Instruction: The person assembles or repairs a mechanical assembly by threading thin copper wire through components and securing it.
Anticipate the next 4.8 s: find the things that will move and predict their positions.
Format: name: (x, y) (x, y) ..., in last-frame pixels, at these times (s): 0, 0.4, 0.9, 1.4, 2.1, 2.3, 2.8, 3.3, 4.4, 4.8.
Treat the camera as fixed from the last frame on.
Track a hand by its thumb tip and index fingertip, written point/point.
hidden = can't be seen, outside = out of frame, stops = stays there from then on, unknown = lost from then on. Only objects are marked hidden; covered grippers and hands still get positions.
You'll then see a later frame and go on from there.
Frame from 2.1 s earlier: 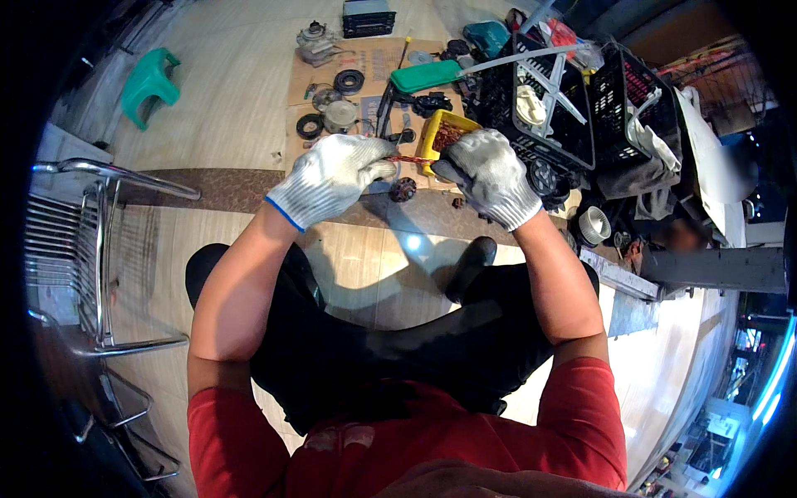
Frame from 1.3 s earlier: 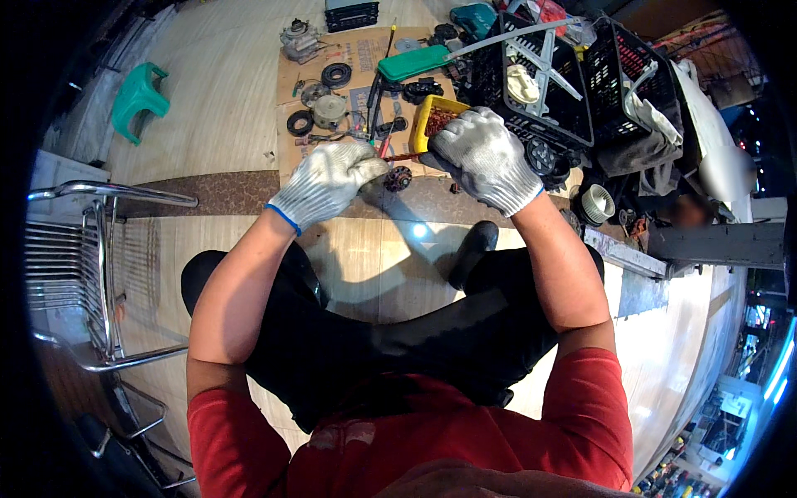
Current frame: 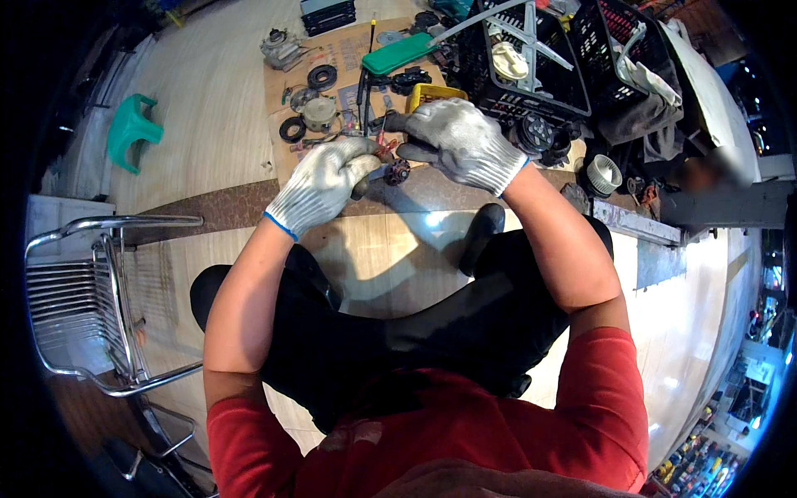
thin copper wire bundle: (385, 148) (387, 157) (380, 144) (372, 130) (368, 136) (379, 144) (375, 132) (366, 136) (354, 127) (383, 153)
left hand: (375, 159)/(371, 157) (384, 173)/(381, 160) (370, 149)/(376, 150) (359, 139)/(356, 138) (354, 146)/(353, 140) (366, 161)/(364, 154) (365, 143)/(366, 132) (358, 147)/(351, 141) (333, 143)/(334, 131) (377, 160)/(374, 149)
right hand: (409, 148)/(399, 125) (413, 147)/(405, 142) (417, 135)/(406, 122) (418, 134)/(414, 127) (399, 157)/(399, 152) (407, 146)/(405, 137) (396, 148)/(379, 138) (393, 145)/(385, 134) (366, 142)/(373, 133) (403, 139)/(384, 121)

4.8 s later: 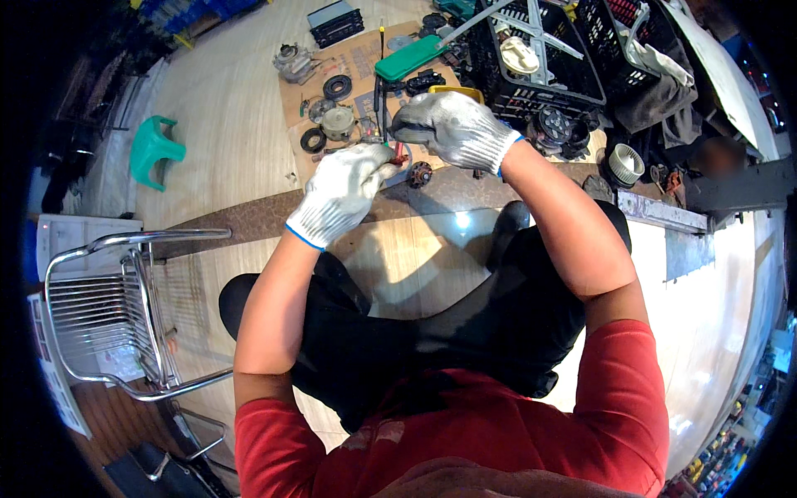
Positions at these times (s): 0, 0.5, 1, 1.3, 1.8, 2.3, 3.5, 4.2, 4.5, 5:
thin copper wire bundle: (397, 158) (366, 134) (381, 152) (376, 152) (375, 144) (377, 139) (395, 150) (375, 142) (396, 160) (360, 126)
left hand: (391, 165)/(388, 155) (358, 140)/(358, 134) (376, 162)/(378, 159) (371, 165)/(370, 165) (369, 160)/(365, 148) (369, 147)/(373, 157) (381, 165)/(378, 151) (361, 159)/(352, 151) (381, 172)/(379, 159) (347, 144)/(346, 138)
right hand: (415, 142)/(396, 127) (386, 153)/(381, 147) (391, 151)/(389, 136) (395, 146)/(392, 130) (401, 146)/(398, 132) (396, 136)/(399, 121) (401, 133)/(403, 127) (396, 145)/(408, 134) (398, 128)/(401, 120) (383, 159)/(388, 146)

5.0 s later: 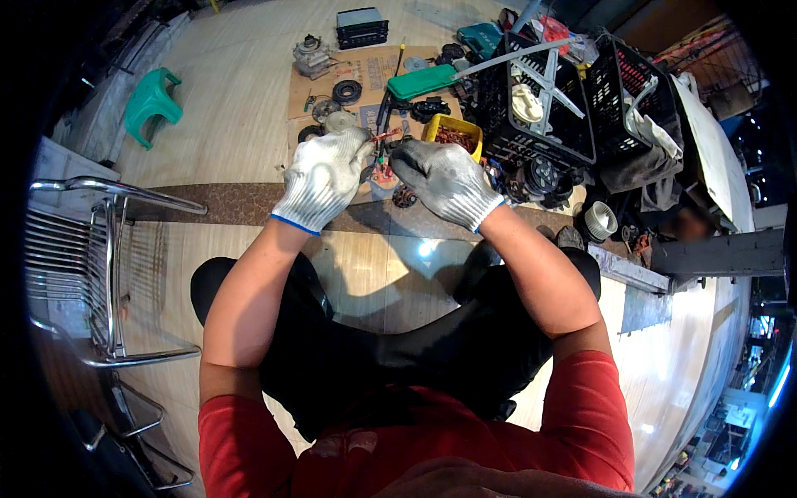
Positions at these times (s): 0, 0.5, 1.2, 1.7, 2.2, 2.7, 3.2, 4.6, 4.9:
thin copper wire bundle: (384, 136) (409, 173) (385, 163) (396, 156) (381, 161) (391, 149) (388, 163) (402, 177) (386, 168)
left hand: (367, 149)/(366, 143) (394, 183)/(392, 170) (370, 170)/(364, 161) (381, 167)/(379, 162) (366, 167)/(359, 163) (375, 160)/(372, 154) (374, 177)/(370, 167) (380, 180)/(382, 167) (365, 172)/(370, 160)
right hand: (397, 172)/(403, 161) (416, 151)/(416, 143) (404, 176)/(411, 161) (407, 158)/(405, 152) (404, 175)/(404, 159) (401, 159)/(397, 156) (410, 161)/(401, 153) (399, 165)/(395, 157) (413, 151)/(402, 135)

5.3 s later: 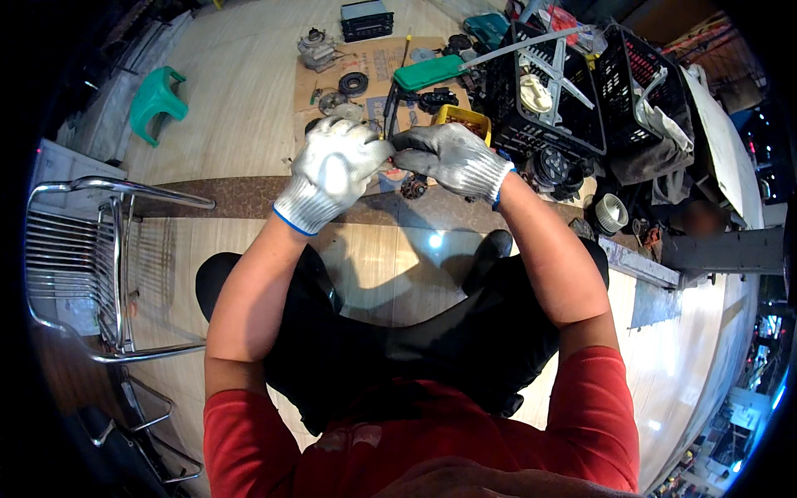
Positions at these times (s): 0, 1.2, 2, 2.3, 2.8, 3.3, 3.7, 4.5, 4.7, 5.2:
thin copper wire bundle: (394, 152) (381, 109) (391, 117) (390, 115) (403, 166) (376, 135) (392, 142) (374, 123) (382, 133) (381, 161)
left hand: (384, 166)/(382, 146) (378, 134)/(368, 128) (368, 133)/(368, 124) (364, 130)/(365, 122) (377, 159)/(373, 151) (362, 140)/(357, 136) (357, 144)/(357, 141) (349, 132)/(344, 129) (350, 138)/(347, 134) (360, 159)/(354, 152)
right hand: (397, 160)/(397, 148) (398, 128)/(394, 124) (392, 145)/(384, 147) (395, 145)/(383, 153) (406, 147)/(405, 139) (385, 165)/(388, 153) (393, 171)/(378, 163) (378, 168)/(376, 159) (389, 170)/(374, 162) (396, 136)/(395, 132)

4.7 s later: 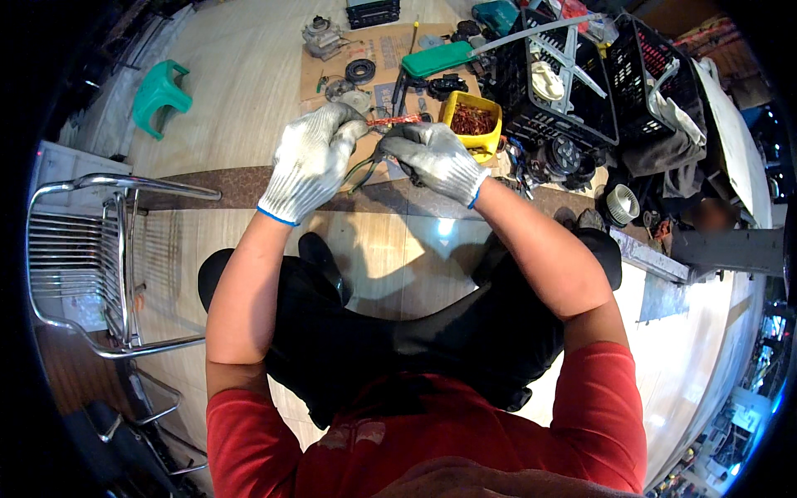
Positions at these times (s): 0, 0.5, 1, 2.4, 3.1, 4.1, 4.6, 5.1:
thin copper wire bundle: (390, 121) (389, 149) (381, 107) (374, 111) (382, 106) (378, 121) (406, 145) (376, 127)
left hand: (356, 126)/(353, 122) (366, 148)/(360, 141) (350, 115)/(346, 115) (353, 125)/(350, 116) (359, 121)/(351, 121) (363, 131)/(355, 128) (375, 150)/(370, 141) (360, 135)/(351, 134)
right hand: (397, 159)/(382, 150) (405, 124)/(402, 119) (395, 149)/(381, 135) (390, 148)/(380, 138) (389, 131)/(382, 134) (393, 140)/(397, 130) (399, 147)/(391, 136) (393, 133)/(394, 120)

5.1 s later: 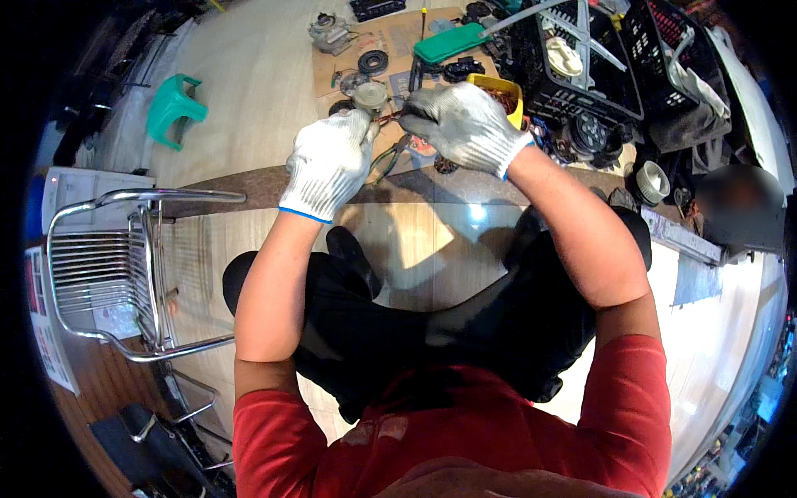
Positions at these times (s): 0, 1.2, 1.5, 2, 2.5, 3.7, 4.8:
thin copper wire bundle: (389, 118) (383, 105) (393, 101) (395, 142) (386, 99) (407, 138) (404, 106)
left hand: (373, 128)/(364, 127) (365, 119)/(354, 122) (369, 115)/(369, 126) (379, 149)/(366, 149) (362, 117)/(357, 119) (395, 143)/(397, 156) (385, 129)/(384, 123)
right hand: (405, 123)/(406, 109) (412, 140)/(400, 126) (405, 129)/(401, 130) (417, 131)/(410, 121) (409, 135)/(412, 125) (424, 133)/(419, 115) (419, 123)/(421, 115)

